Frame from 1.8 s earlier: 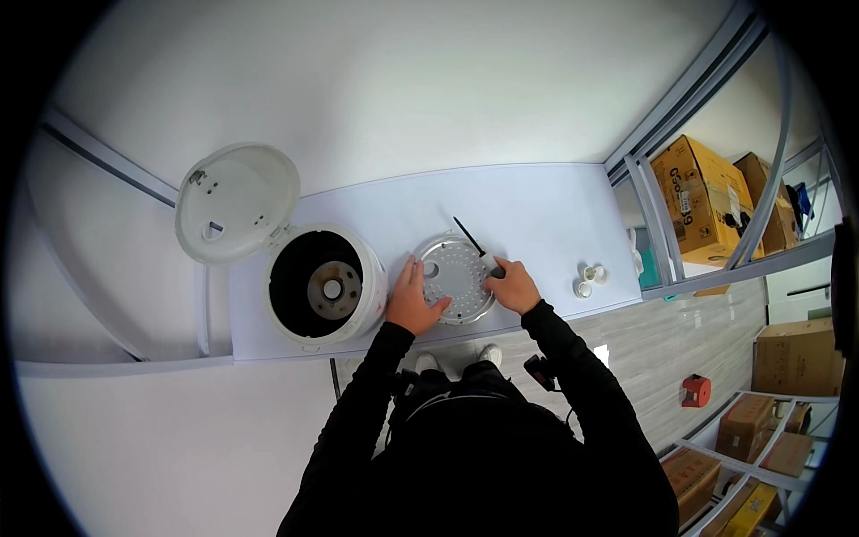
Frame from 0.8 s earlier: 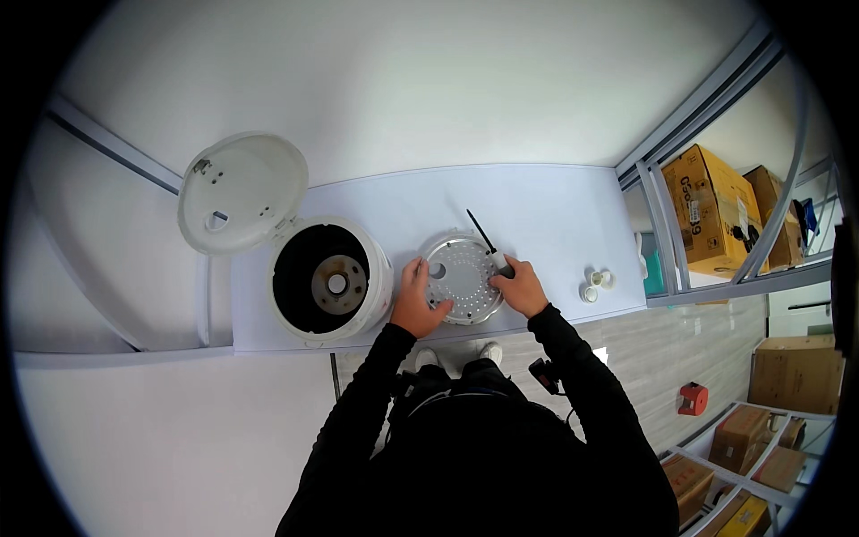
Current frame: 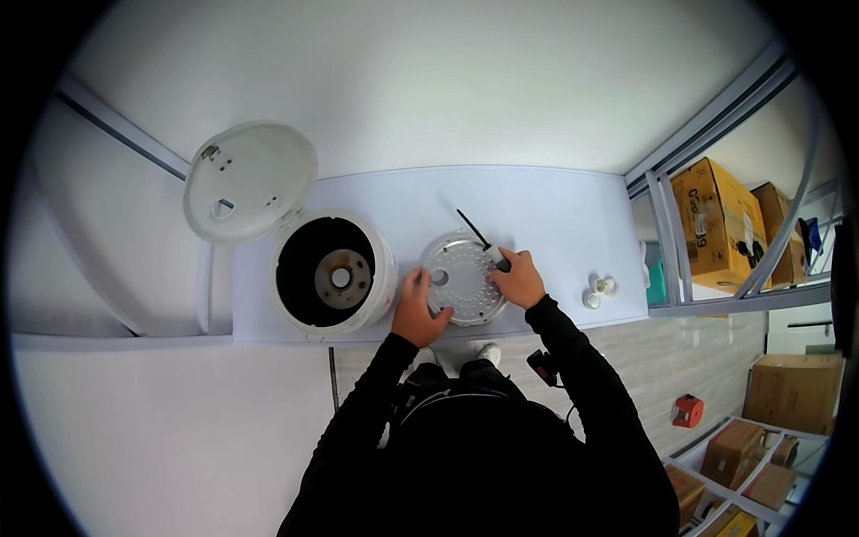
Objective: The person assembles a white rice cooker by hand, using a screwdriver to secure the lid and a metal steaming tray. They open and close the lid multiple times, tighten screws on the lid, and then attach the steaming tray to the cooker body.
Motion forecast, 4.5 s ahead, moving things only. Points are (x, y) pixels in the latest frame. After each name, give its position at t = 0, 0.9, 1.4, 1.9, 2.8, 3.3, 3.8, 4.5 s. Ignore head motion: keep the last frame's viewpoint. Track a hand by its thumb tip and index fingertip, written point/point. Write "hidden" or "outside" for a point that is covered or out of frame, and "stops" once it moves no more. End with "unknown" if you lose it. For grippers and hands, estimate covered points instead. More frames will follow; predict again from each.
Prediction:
grey-handled screwdriver: (491, 251) (491, 251) (498, 253) (537, 262) (544, 282) (560, 293) (561, 292) (565, 282)
small screw: hidden hidden hidden hidden (471, 266) (487, 278) (484, 277) hidden
left hand: (449, 310)/(425, 269) (450, 308)/(427, 269) (450, 307)/(426, 268) (475, 312)/(476, 302) (464, 270)/(466, 267) (480, 274)/(482, 270) (474, 273)/(479, 273) (481, 288)/(483, 285)
right hand: (492, 274)/(498, 249) (495, 273)/(498, 249) (496, 274)/(504, 250) (526, 281)/(535, 268) (555, 303)/(549, 277) (576, 310)/(567, 287) (578, 306)/(572, 287) (603, 278)/(605, 255)

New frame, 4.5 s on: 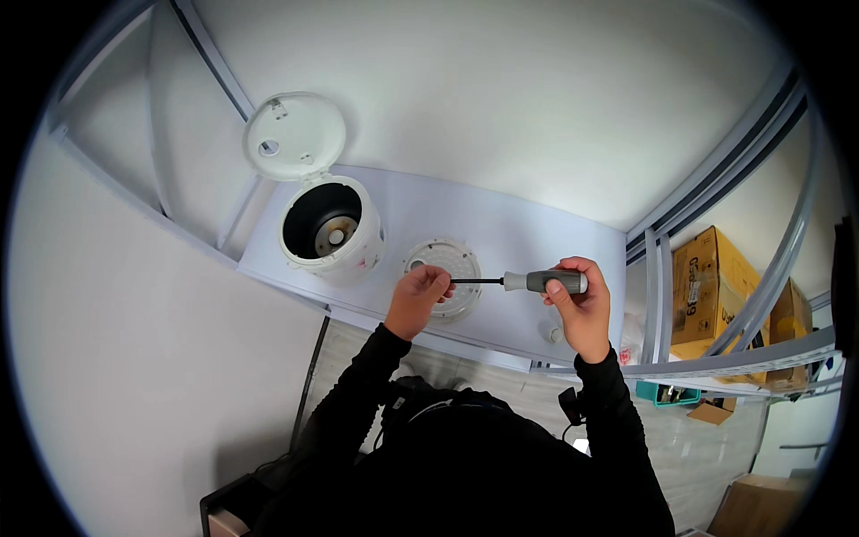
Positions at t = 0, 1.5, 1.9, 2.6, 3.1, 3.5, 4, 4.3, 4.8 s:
grey-handled screwdriver: (511, 281) (456, 308) (452, 307) (460, 302) (449, 300) (446, 297) (454, 299) (449, 300) (484, 279)
left hand: (442, 275)/(447, 276) (447, 320)/(450, 316) (448, 321)/(449, 317) unknown
right hand: (548, 285)/(558, 267) (460, 308)/(473, 291) (453, 305)/(470, 290) (457, 310)/(477, 289) (445, 296)/(462, 281) (435, 292)/(460, 274) (451, 299)/(471, 284) (447, 305)/(461, 289) (501, 286)/(508, 273)

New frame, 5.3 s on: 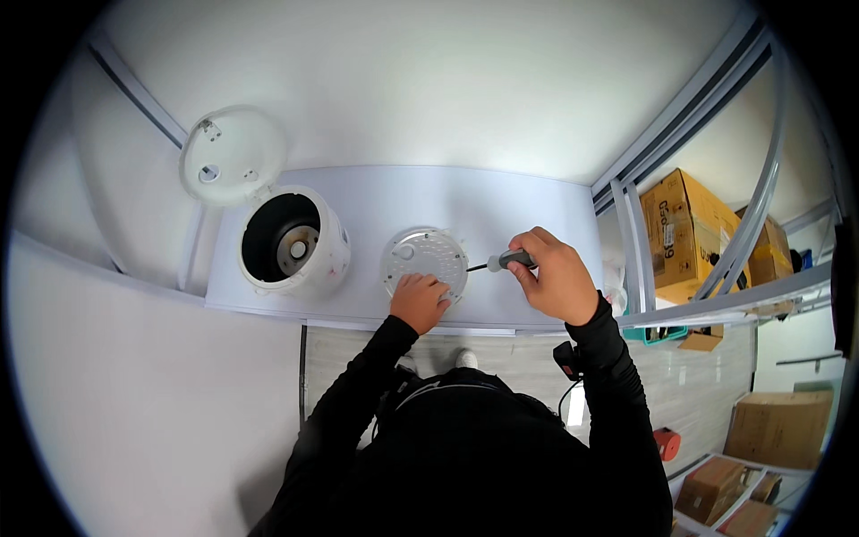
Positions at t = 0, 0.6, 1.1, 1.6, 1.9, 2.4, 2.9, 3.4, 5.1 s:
grey-handled screwdriver: (495, 263) (521, 274) (530, 275) (526, 272) (513, 261) (522, 260) (512, 262) (503, 257) (471, 275)
small screw: hidden hidden hidden hidden (437, 267) (435, 270) (427, 275) (414, 262) hidden
left hand: (444, 301)/(445, 294) (446, 288)/(442, 291) (444, 288)/(439, 291) (440, 288)/(433, 288) (428, 264)/(431, 264) (428, 277)/(432, 267) (417, 279)/(425, 270) (406, 267)/(416, 256) (451, 298)/(447, 295)
right hand: (515, 267)/(517, 251) (541, 274)/(540, 260) (550, 274)/(548, 259) (547, 271)/(546, 256) (547, 263)/(549, 246) (560, 260)/(565, 240) (556, 267)/(557, 248) (548, 266)/(545, 244) (467, 280)/(472, 256)

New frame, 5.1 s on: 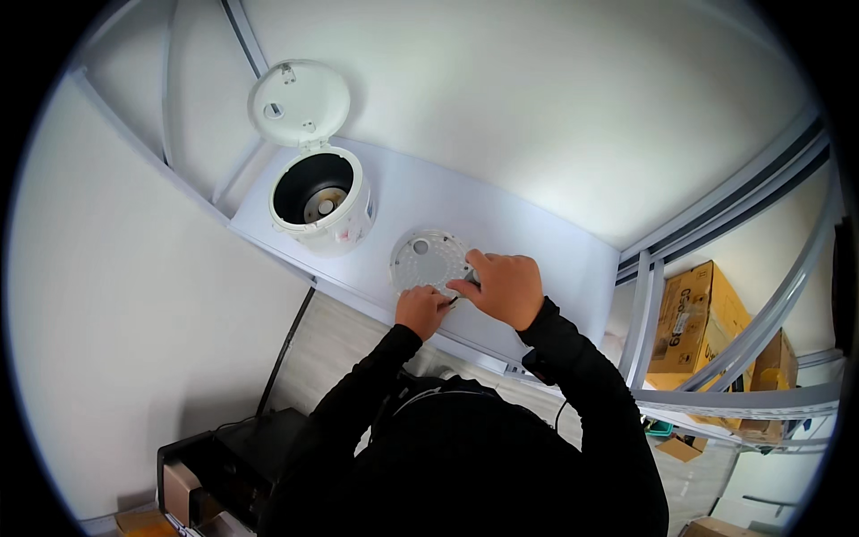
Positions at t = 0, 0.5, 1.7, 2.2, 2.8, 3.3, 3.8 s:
grey-handled screwdriver: (467, 283) (463, 281) (458, 296) (462, 289) (445, 292) (435, 291) (431, 286)
left hand: (448, 306)/(446, 301) (451, 306)/(445, 303) (450, 308)/(446, 304) (451, 309)/(447, 304) (442, 309)/(442, 303) (432, 307)/(436, 303) (426, 306)/(432, 301)
right hand: (461, 287)/(475, 267) (458, 285)/(468, 257) (457, 285)/(465, 259) (453, 288)/(463, 262) (451, 290)/(464, 263) (441, 293)/(462, 275) (439, 278)/(460, 275)

